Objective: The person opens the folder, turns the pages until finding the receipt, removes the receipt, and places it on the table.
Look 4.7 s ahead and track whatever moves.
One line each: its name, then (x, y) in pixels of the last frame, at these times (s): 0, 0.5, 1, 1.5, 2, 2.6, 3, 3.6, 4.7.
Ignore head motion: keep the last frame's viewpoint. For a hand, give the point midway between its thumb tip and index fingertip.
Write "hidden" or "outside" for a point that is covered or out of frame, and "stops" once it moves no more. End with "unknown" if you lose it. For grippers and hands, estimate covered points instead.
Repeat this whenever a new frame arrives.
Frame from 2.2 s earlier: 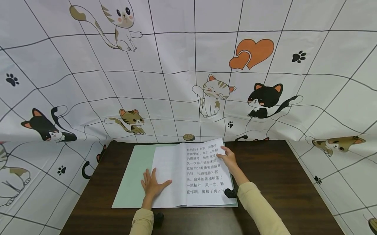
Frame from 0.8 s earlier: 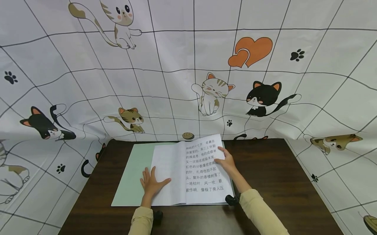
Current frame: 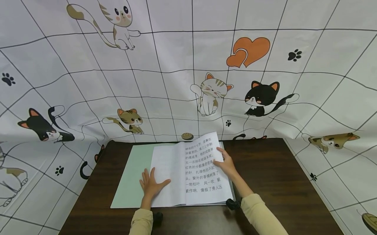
white page with Chinese text: (205, 170) (204, 170) (204, 170) (203, 169) (202, 168) (201, 168) (199, 168) (197, 167) (189, 168)
right hand: (213, 154) (211, 156) (213, 161) (212, 163) (210, 165) (205, 167) (201, 167) (197, 167) (187, 168)

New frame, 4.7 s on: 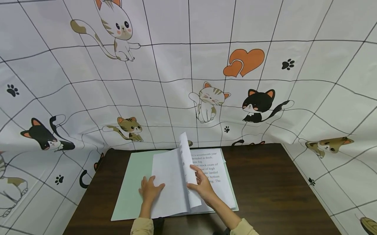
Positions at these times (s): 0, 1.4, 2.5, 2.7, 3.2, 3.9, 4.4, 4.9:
white page with Chinese text: (188, 174) (183, 173) (180, 175) (179, 175) (179, 173) (178, 172) (177, 173) (175, 176)
left hand: (157, 179) (164, 162) (182, 153) (182, 152) (178, 153) (171, 157) (168, 158) (164, 161)
right hand: (186, 174) (181, 170) (178, 174) (177, 175) (175, 179) (175, 182) (179, 179) (183, 177)

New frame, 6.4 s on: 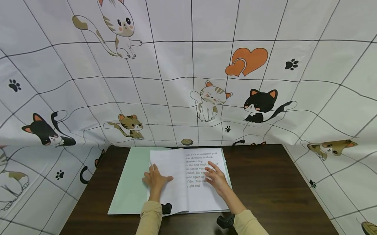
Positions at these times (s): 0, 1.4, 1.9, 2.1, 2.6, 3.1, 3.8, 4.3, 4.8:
right hand: (205, 166) (219, 160) (220, 157) (220, 157) (220, 156) (221, 156) (220, 157) (218, 155) (215, 156)

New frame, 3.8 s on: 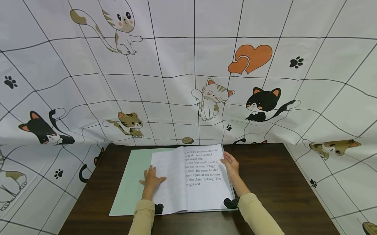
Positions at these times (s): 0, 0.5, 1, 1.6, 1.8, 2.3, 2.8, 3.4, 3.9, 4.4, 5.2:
right hand: (220, 155) (219, 154) (216, 155) (216, 157) (216, 158) (216, 159) (215, 160) (211, 161) (208, 165) (210, 169) (211, 172)

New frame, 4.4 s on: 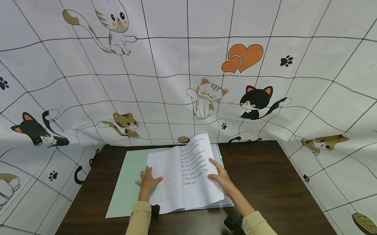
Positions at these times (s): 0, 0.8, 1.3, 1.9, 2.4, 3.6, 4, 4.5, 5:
white page with English text: (200, 171) (200, 171) (200, 170) (196, 170) (194, 169) (190, 169) (189, 168) (187, 169) (187, 170)
right hand: (206, 167) (207, 170) (206, 170) (201, 171) (198, 174) (191, 179) (189, 178) (188, 179) (187, 181)

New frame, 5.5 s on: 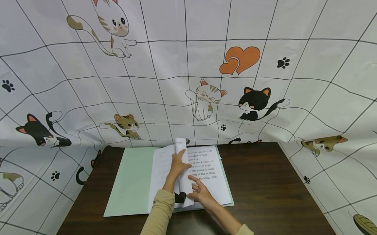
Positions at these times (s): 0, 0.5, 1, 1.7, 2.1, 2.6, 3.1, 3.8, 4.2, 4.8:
white page with English text: (184, 173) (181, 174) (179, 177) (175, 180) (173, 180) (172, 180) (170, 180) (166, 180) stops
left hand: (186, 156) (182, 160) (179, 162) (172, 167) (166, 167) (163, 169) (159, 170) (157, 172) (156, 176) (157, 178)
right hand: (186, 184) (188, 185) (191, 182) (197, 177) (203, 176) (206, 173) (208, 171) (211, 168) (214, 164) (216, 156)

